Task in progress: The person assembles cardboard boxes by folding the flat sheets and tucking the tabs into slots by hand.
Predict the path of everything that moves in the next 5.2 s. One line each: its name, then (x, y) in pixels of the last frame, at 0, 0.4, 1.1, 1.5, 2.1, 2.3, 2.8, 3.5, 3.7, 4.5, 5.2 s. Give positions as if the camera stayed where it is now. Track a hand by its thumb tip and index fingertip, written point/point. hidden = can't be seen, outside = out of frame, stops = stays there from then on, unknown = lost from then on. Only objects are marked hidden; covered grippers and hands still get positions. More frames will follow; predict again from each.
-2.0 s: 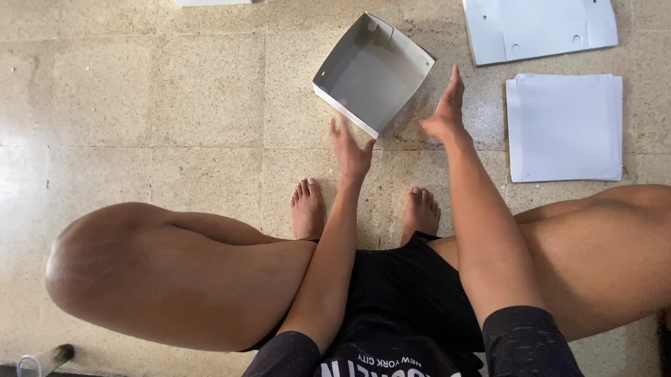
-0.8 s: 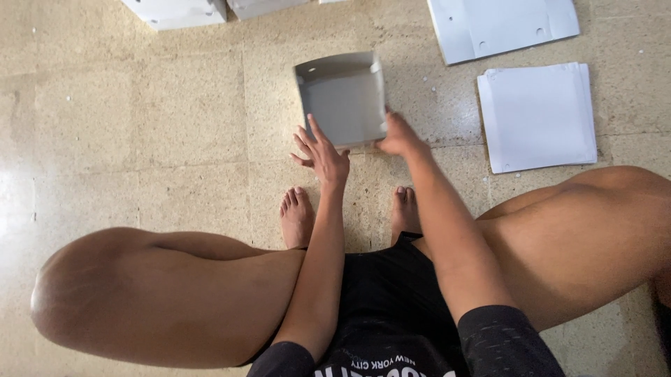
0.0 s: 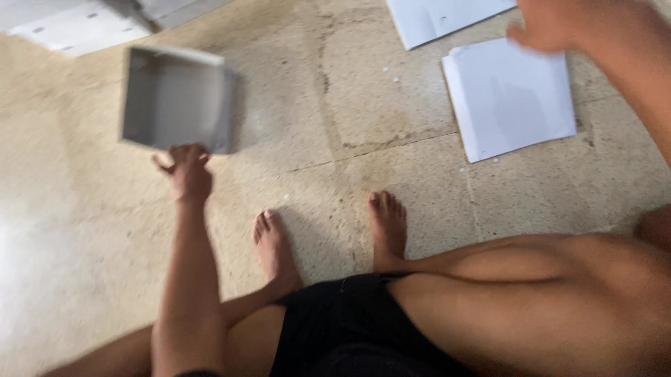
deep open cardboard box: (176, 101) (149, 122) (135, 130) stops
shallow folding cardboard lid: (511, 98) (507, 80) (551, 34) (501, 19) (339, 139) (332, 135) (338, 138) (330, 111) (304, 106) (324, 135) (320, 156)
left hand: (202, 170)/(208, 155) (199, 172)/(186, 171) (249, 118)/(225, 93) (333, 95)/(326, 84) (308, 158)/(287, 141) (297, 155)/(290, 134) (302, 141)/(296, 130) (281, 118)/(281, 109) (236, 87)/(267, 86) (272, 94)/(269, 80) (264, 109)/(242, 68)
right hand: (506, 33)/(529, 15) (455, 126)/(493, 103) (562, 76)/(565, 88) (544, 15)/(533, 25) (388, 145)/(390, 155) (372, 152)/(374, 128) (375, 145)/(378, 132) (392, 65)/(386, 74) (360, 80)/(369, 84) (381, 71)/(373, 53) (384, 85)/(380, 70)

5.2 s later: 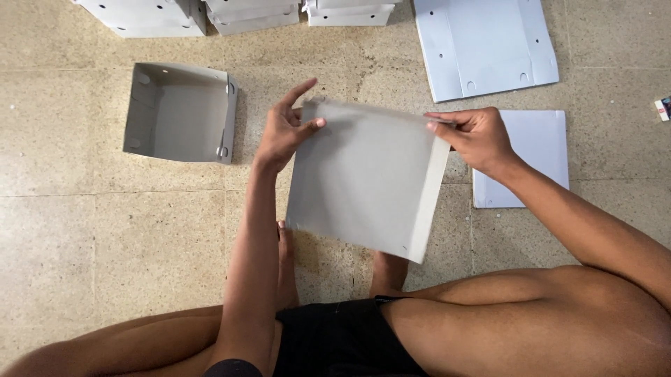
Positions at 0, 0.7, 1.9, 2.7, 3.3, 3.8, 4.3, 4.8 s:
shallow folding cardboard lid: (366, 178) (371, 153) (368, 158) (374, 143) (372, 146) (367, 146) (370, 150) (366, 154)
left hand: (325, 124)/(313, 85) (346, 115)/(308, 51) (349, 119)/(316, 54) (316, 85)/(323, 52) (310, 98)/(315, 68) (313, 87)/(332, 88) (305, 88)/(317, 84) (315, 87)/(329, 84)
right hand: (435, 129)/(433, 116) (437, 112)/(425, 106) (428, 120)/(419, 104) (444, 105)/(437, 81) (442, 106)/(448, 98) (432, 115)/(435, 107) (437, 118)/(435, 102) (429, 124)/(428, 113)

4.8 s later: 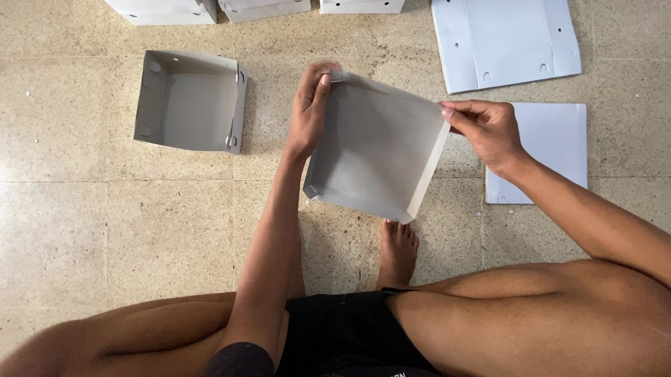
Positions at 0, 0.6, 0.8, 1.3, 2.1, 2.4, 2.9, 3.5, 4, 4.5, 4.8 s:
shallow folding cardboard lid: (377, 145) (378, 117) (374, 119) (370, 125) (366, 119) (365, 120) (365, 119) (363, 118) (366, 119) (353, 134) (367, 161)
left hand: (326, 75)/(341, 71) (387, 137)/(386, 122) (403, 173)/(405, 165) (400, 170)/(400, 164) (400, 173)/(397, 159) (402, 173)/(398, 160) (399, 168)/(402, 159) (399, 170)/(401, 162) (399, 169)/(401, 162) (389, 183)/(391, 175) (400, 193)/(393, 198)
right hand: (444, 115)/(443, 103) (414, 162)/(419, 152) (399, 173)/(407, 161) (408, 172)/(406, 172) (402, 167)/(405, 168) (403, 166)/(404, 168) (404, 165)/(405, 165) (405, 167)/(403, 166) (402, 168)/(405, 165) (406, 171)/(406, 166) (414, 153)/(417, 141)

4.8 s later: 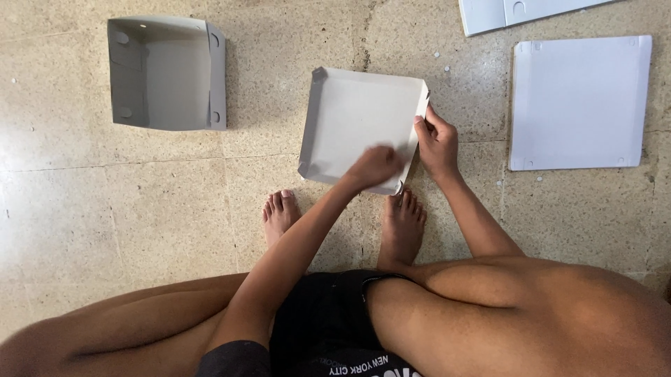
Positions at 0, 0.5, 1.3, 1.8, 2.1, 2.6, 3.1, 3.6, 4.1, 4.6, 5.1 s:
shallow folding cardboard lid: (363, 130) (347, 141) (346, 143) (344, 144) (343, 147) (344, 154) (351, 106) (345, 105) (351, 102) (355, 121) (355, 119)
left hand: (402, 165)/(396, 169) (402, 114)/(402, 105) (398, 116)/(401, 112) (398, 113)/(399, 109) (399, 119)/(399, 111) (409, 137)/(408, 123) (394, 155)/(402, 152) (338, 179)/(285, 123) (339, 164)/(313, 124) (312, 125)/(300, 111) (354, 97)/(361, 63)
right hand: (417, 117)/(421, 102) (407, 125)/(414, 111) (410, 113)/(406, 111) (399, 118)/(403, 115) (399, 120)/(402, 115) (410, 140)/(407, 122) (407, 150)/(414, 133) (392, 157)/(411, 121) (387, 150)/(396, 128) (400, 119)/(424, 104) (404, 88)/(404, 69)

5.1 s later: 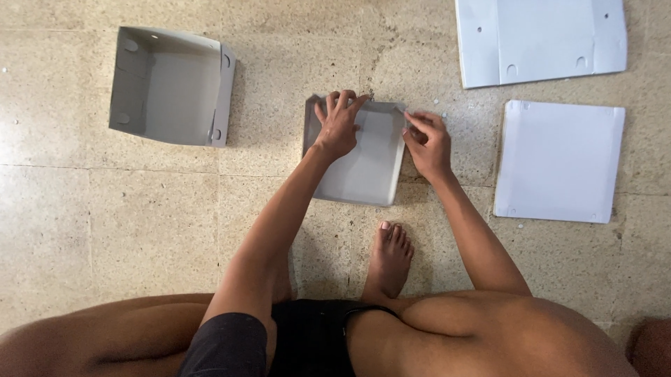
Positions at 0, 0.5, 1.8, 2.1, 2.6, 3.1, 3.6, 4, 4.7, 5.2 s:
shallow folding cardboard lid: (354, 151) (327, 168) (342, 135) (346, 125) (347, 121) (347, 120) (343, 122) (345, 123) (335, 131) (343, 167)
left hand: (355, 129)/(365, 99) (364, 156)/(370, 151) (379, 197)/(374, 182) (382, 188)/(381, 186) (380, 172)/(384, 167) (383, 176)/(386, 168) (380, 175)/(381, 170) (380, 174)/(384, 171) (376, 178)/(378, 170) (372, 209)/(373, 211)
right hand: (405, 129)/(406, 112) (385, 178)/(391, 173) (378, 186)/(383, 174) (380, 183)/(385, 172) (386, 176)/(392, 163) (386, 174)/(392, 160) (382, 177)/(391, 164) (388, 176)/(395, 166) (380, 184)/(378, 173) (394, 162)/(400, 152)

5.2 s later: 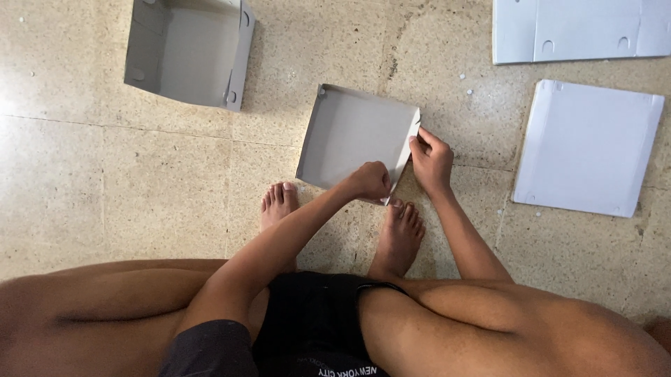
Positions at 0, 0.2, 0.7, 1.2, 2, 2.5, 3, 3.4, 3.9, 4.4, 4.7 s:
shallow folding cardboard lid: (359, 142) (359, 144) (359, 145) (358, 146) (360, 146) (358, 144) (355, 150) (348, 153) (410, 108) (403, 101) (400, 116)
left hand: (386, 188)/(386, 190) (416, 118)/(401, 117) (419, 128)/(421, 119) (418, 128)/(418, 122) (411, 124)/(417, 120) (414, 123)/(416, 120) (412, 127)/(414, 126) (413, 158)/(404, 136) (375, 165)/(340, 108) (367, 149)/(360, 122) (344, 127)/(346, 123)
right hand: (413, 139)/(419, 129) (418, 143)/(424, 124) (426, 130)/(427, 125) (422, 127)/(419, 124) (420, 127)/(419, 126) (419, 128)/(421, 122) (414, 138)/(420, 126) (413, 159)/(412, 151) (439, 162)/(445, 159) (430, 153)/(441, 140) (446, 149)/(451, 150)

